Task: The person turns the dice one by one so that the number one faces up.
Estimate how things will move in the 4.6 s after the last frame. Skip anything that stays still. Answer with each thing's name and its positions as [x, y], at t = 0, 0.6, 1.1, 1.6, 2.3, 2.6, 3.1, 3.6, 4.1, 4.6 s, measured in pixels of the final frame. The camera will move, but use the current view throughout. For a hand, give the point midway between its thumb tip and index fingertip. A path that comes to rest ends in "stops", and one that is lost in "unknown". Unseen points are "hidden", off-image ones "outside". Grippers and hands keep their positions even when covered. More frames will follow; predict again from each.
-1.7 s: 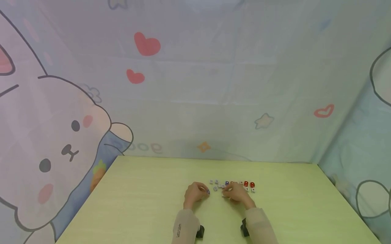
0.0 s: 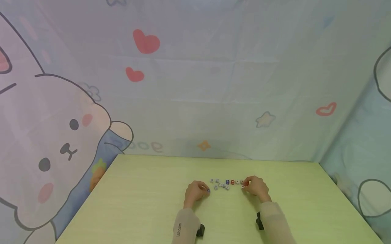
right hand: [239, 183] [231, 178] [225, 184] [225, 185] stops

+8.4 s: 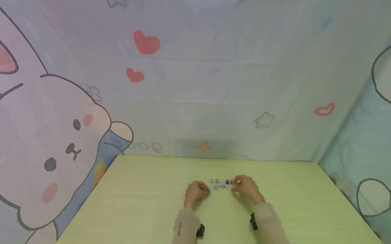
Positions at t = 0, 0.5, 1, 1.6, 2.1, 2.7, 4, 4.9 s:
right hand: [229, 183] [234, 181] [234, 183] [223, 180] [221, 182] [222, 186] [222, 188] [220, 185]

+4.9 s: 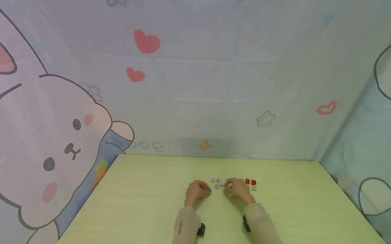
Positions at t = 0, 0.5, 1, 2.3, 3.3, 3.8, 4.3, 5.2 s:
small white die: [225, 190] [225, 189] [224, 189] [224, 190] [232, 182] [233, 185] hidden hidden
right hand: [221, 184] [221, 185] [220, 185] [220, 186] [228, 178] [229, 181] [228, 180] [214, 182]

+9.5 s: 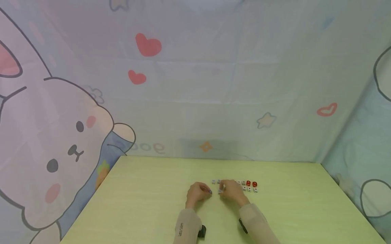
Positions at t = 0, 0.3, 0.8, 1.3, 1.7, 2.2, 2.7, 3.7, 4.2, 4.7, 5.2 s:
small white die: [220, 192] [220, 192] [221, 191] [221, 192] [221, 192] [221, 192] [222, 192] [222, 192] [222, 193] [222, 193] [231, 184]
right hand: [217, 189] [217, 188] [217, 187] [218, 188] [218, 188] [218, 189] [220, 188] [219, 188] [219, 189] [219, 188] [227, 181]

